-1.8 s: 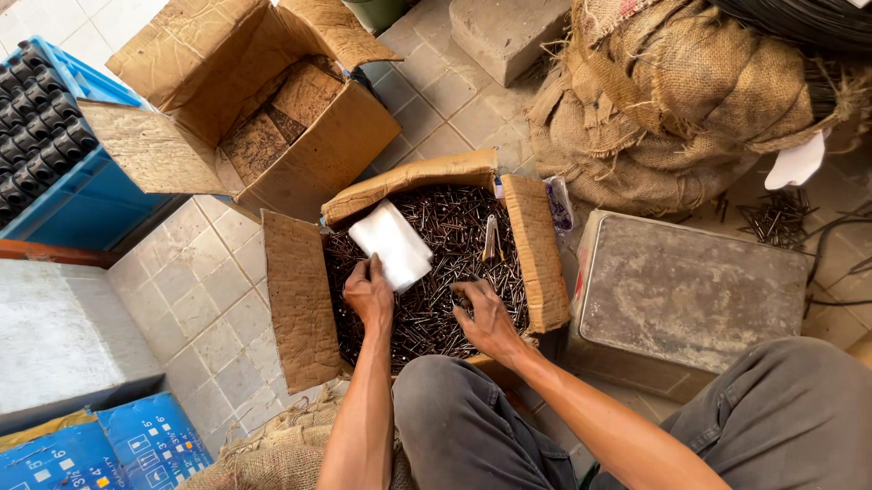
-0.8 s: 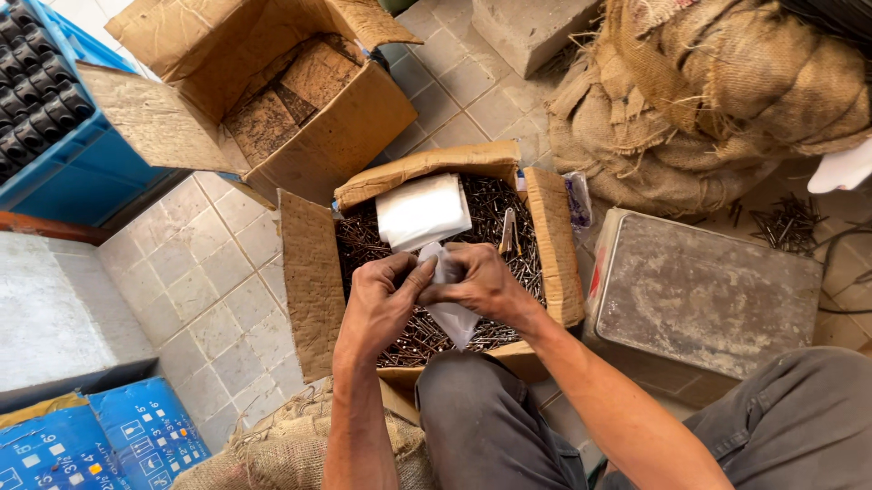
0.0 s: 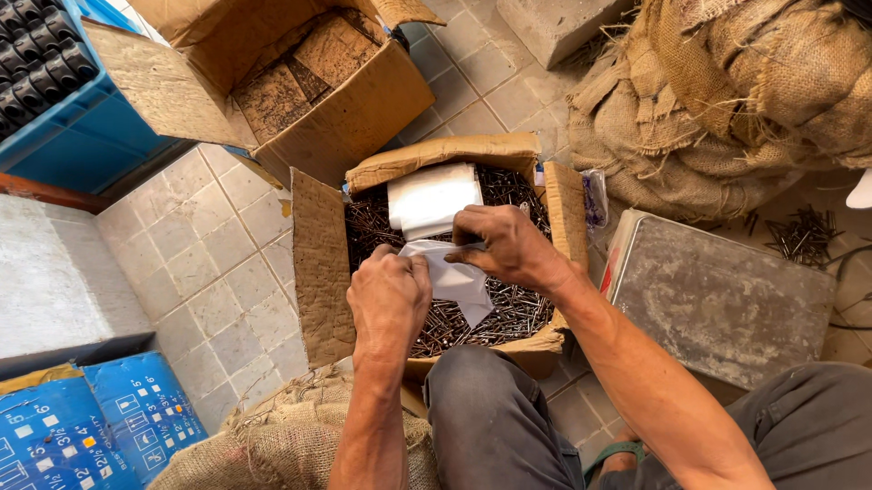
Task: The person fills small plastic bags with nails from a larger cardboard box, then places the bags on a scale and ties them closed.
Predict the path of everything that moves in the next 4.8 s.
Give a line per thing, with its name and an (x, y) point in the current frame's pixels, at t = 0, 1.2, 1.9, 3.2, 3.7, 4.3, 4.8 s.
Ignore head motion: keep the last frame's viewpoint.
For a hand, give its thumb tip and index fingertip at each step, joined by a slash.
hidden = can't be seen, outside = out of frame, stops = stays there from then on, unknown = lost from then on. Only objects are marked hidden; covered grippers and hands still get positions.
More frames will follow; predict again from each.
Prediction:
small clear plastic bag: (450, 276) (402, 254) (405, 238) stops
left hand: (418, 258)/(411, 279) (375, 267)/(389, 245) (394, 270)/(407, 227) (399, 280)/(403, 229) stops
right hand: (443, 250)/(458, 245) (413, 237)/(430, 223) (444, 324)/(448, 271) (464, 320)/(453, 274) (464, 325)/(447, 286) (468, 322)/(441, 279) (468, 314)/(438, 295)

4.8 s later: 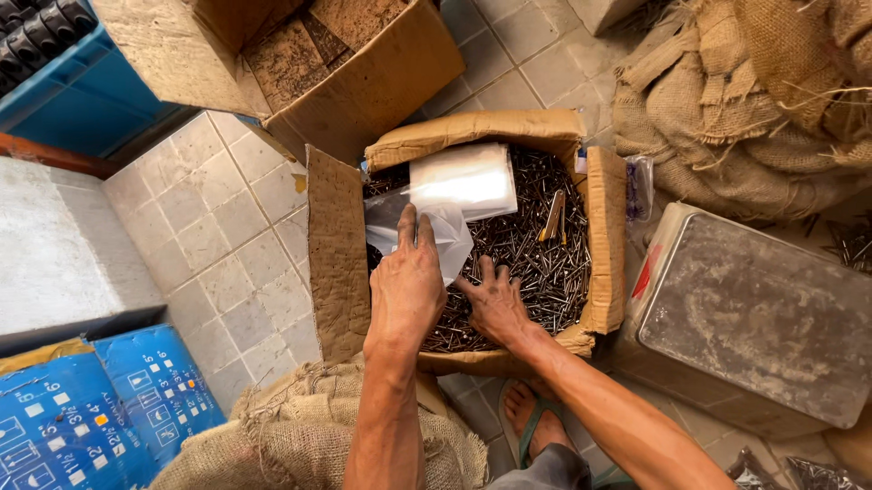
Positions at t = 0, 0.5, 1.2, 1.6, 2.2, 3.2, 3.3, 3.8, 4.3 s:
handful of dark nails: hidden hidden hidden hidden hidden hidden hidden (537, 261) (501, 253)
left hand: (421, 275)/(424, 223) (417, 272)/(420, 220) (413, 277)/(415, 225) (418, 276)/(423, 225) (418, 278)/(424, 224) (418, 278)/(426, 225) (417, 277)/(423, 224) (431, 278)/(442, 227) (446, 274)/(483, 219)
right hand: (490, 308)/(460, 285) (490, 309)/(460, 278) (484, 317)/(462, 281) (487, 313)/(466, 280) (479, 316)/(464, 276) (479, 322)/(472, 288) (482, 322)/(475, 289) (532, 283)/(542, 241) (513, 270)/(499, 245)

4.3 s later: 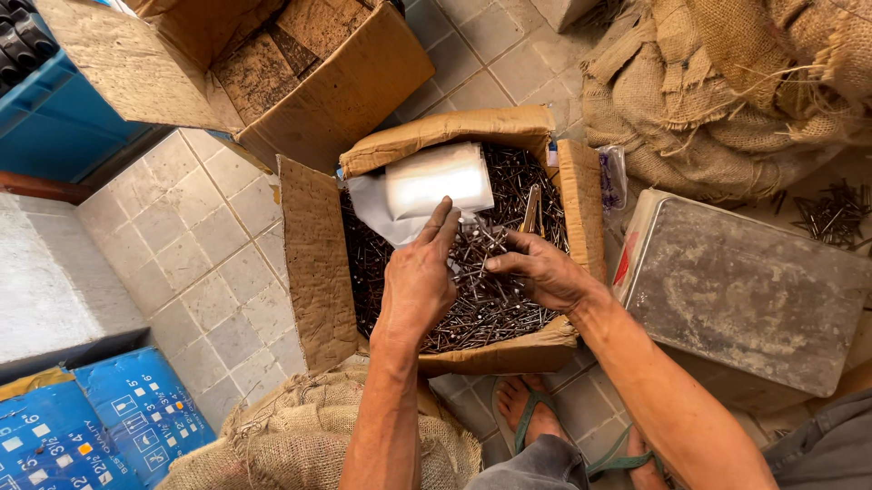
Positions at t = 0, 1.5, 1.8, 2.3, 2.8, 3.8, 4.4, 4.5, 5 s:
small clear plastic bag: (409, 225) (435, 240) (446, 244) stops
handful of dark nails: (480, 248) (444, 245) (446, 248) (425, 241) hidden hidden hidden hidden hidden
left hand: (424, 272)/(458, 215) (422, 259)/(429, 235) (424, 266)/(437, 231) (409, 255)/(408, 217) (430, 266)/(431, 222) stops
right hand: (492, 264)/(477, 240) (459, 275)/(467, 282) (496, 333)/(495, 268) (507, 340)/(484, 277) (509, 337)/(482, 286) (509, 337)/(473, 293) (508, 335)/(471, 293) (510, 332)/(475, 298) (488, 305)/(480, 302)

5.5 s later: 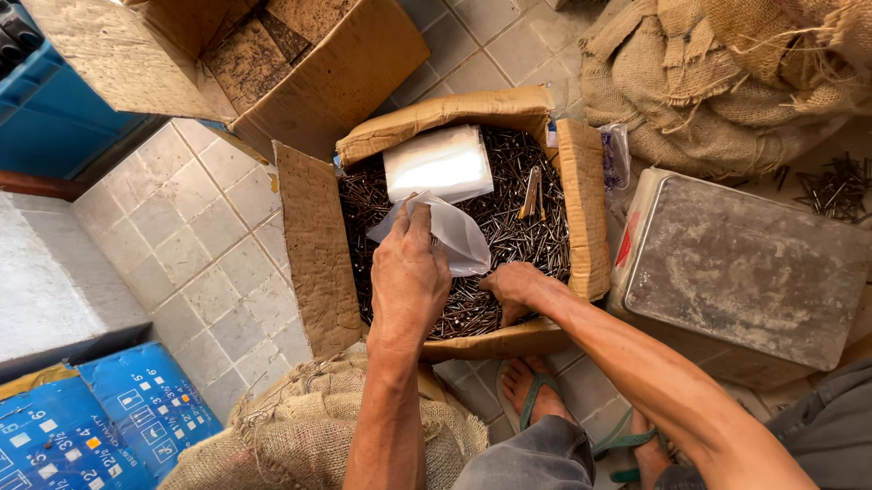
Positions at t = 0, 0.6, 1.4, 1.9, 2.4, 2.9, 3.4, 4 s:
small clear plastic bag: (446, 233) (440, 233) (435, 235) (429, 226) (436, 227) (440, 228) stops
handful of dark nails: hidden (516, 290) (463, 224) (447, 226) hidden hidden hidden hidden
right hand: (498, 328)/(486, 295) (519, 300)/(500, 280) (470, 246)/(467, 226) (476, 234)/(439, 234) (508, 251)/(499, 220) (495, 326)/(474, 279) (499, 320)/(471, 279) (492, 305)/(466, 294)

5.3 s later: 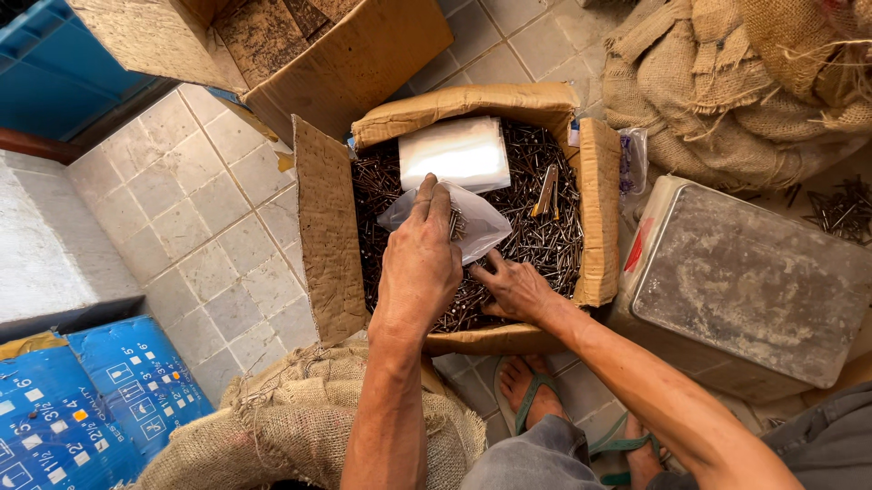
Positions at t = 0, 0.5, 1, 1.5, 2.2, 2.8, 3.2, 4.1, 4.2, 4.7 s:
small clear plastic bag: (461, 223) (462, 221) (460, 222) (460, 219) (434, 210) (450, 218) (451, 212) (455, 212) stops
handful of dark nails: hidden hidden hidden (545, 245) (475, 225) hidden hidden hidden hidden hidden
left hand: (443, 247)/(445, 190) (444, 246)/(447, 188) (442, 245)/(444, 187) (444, 243)/(448, 187) (447, 247)/(462, 189) (429, 237)/(434, 180) (422, 228)/(422, 171) stops
right hand: (488, 304)/(473, 270) (490, 290)/(460, 279) (500, 296)/(473, 281) (538, 252)/(531, 226) (478, 194)/(457, 183) (512, 264)/(538, 213) (507, 249)/(569, 219) (500, 280)/(519, 253) (488, 284)/(523, 245) (491, 314)/(505, 270)

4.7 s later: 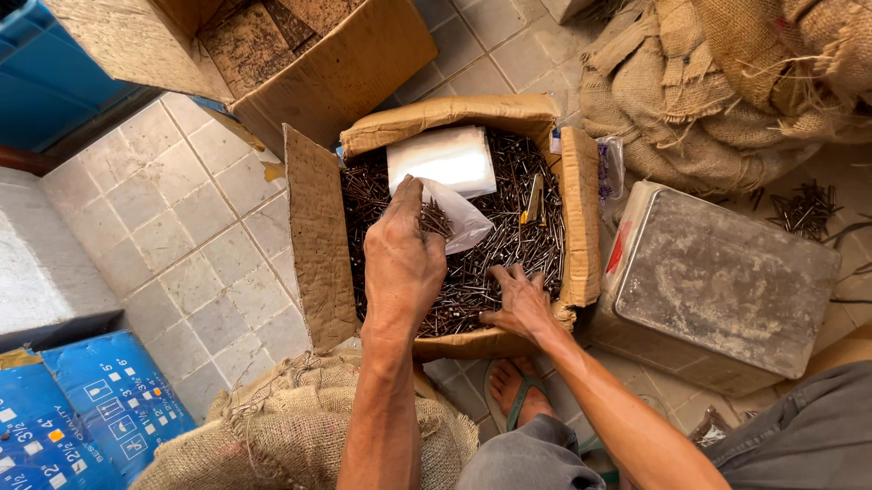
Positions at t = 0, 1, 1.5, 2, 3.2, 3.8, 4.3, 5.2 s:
right hand: (480, 318)/(492, 274) (524, 205)/(524, 200) (519, 208)/(520, 204) (535, 179)/(533, 177) (515, 235)/(523, 244) (559, 305)/(552, 298) (539, 279)/(549, 283) (545, 281)/(547, 287)

